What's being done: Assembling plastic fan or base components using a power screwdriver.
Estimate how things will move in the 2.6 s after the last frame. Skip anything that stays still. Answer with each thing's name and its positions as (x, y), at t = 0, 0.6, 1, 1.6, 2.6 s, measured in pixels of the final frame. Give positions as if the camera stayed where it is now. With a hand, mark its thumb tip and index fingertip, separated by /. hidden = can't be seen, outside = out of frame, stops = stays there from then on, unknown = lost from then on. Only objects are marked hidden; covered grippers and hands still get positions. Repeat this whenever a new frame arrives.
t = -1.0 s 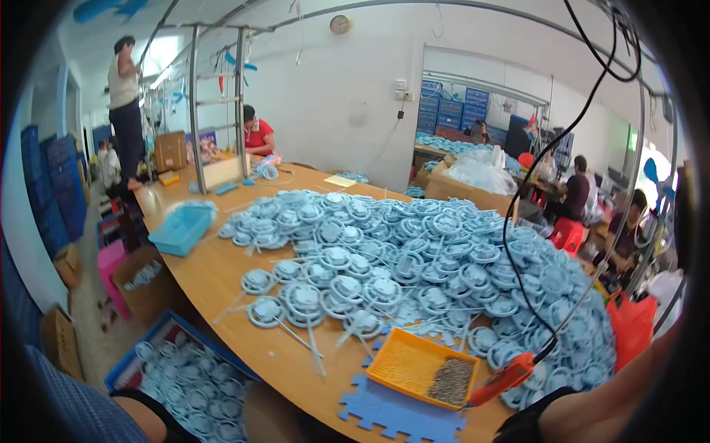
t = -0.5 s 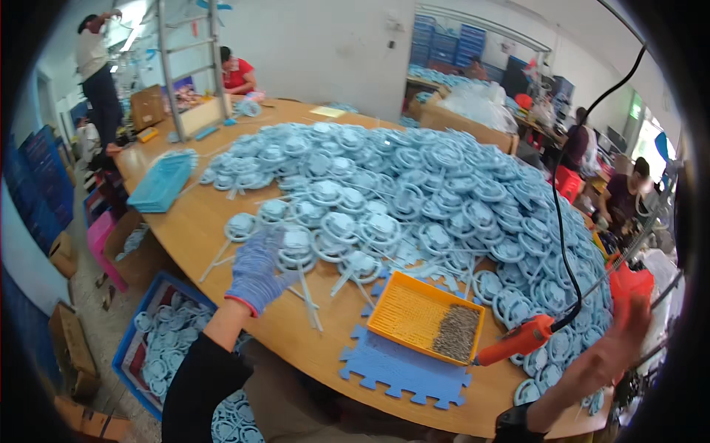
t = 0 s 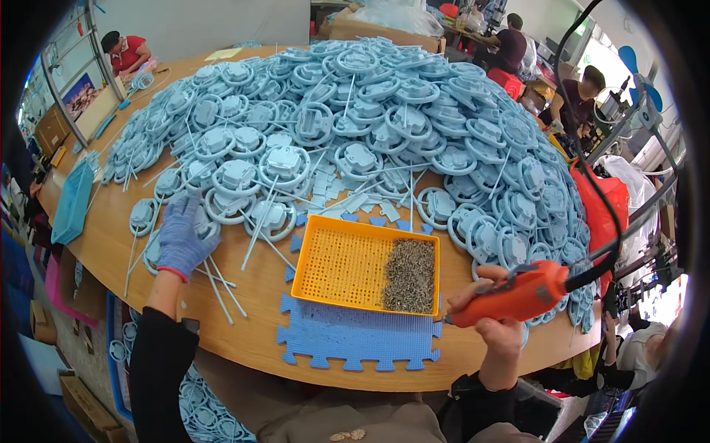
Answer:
orange power screwdriver: (513, 297) (446, 267) (440, 264) (441, 269) (411, 321)
light blue round plastic base with rod: (195, 221) (326, 344) (322, 337) stops
left hand: (214, 239)/(195, 191) (331, 374)/(353, 342) (334, 383)/(317, 331) (345, 355)/(336, 312) (350, 351)/(333, 304)
right hand: (469, 325)/(478, 271) (418, 291)/(409, 258) (410, 286)/(404, 259) (418, 285)/(408, 264) (421, 354)/(388, 304)

